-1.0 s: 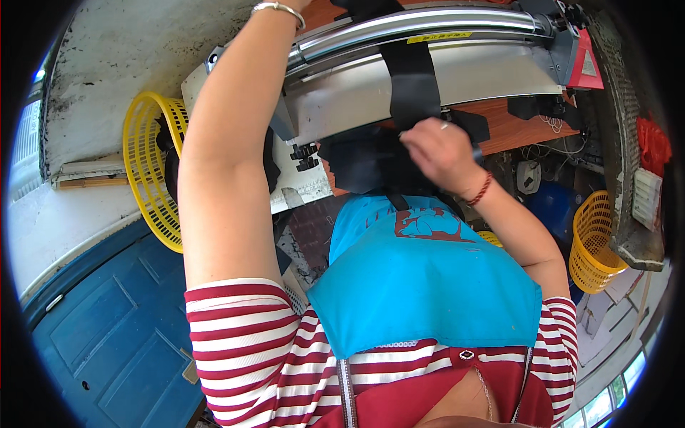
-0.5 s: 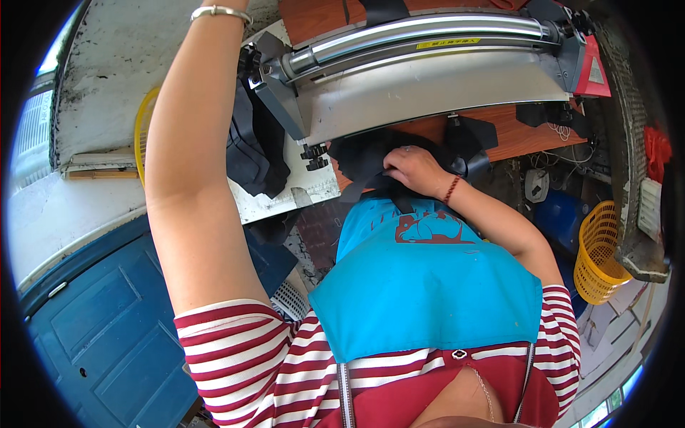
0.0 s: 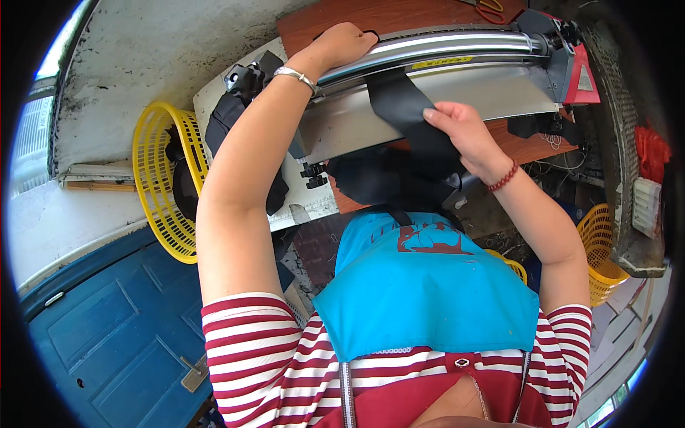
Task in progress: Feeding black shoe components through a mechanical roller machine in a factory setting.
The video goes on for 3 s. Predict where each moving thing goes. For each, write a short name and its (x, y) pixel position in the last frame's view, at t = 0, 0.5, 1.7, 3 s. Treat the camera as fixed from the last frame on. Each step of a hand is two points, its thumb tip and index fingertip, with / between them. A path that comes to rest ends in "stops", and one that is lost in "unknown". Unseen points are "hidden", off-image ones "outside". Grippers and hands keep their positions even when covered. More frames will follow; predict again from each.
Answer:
black shoe upper piece: (412, 120) (411, 105) (356, 17) hidden
black shoe upper piece: hidden hidden (422, 125) (360, 32)
left hand: (371, 39)/(359, 47) outside/(344, 9) outside outside
right hand: (424, 112)/(414, 118) (416, 171)/(424, 166) (433, 119)/(431, 109) (447, 155)/(453, 145)

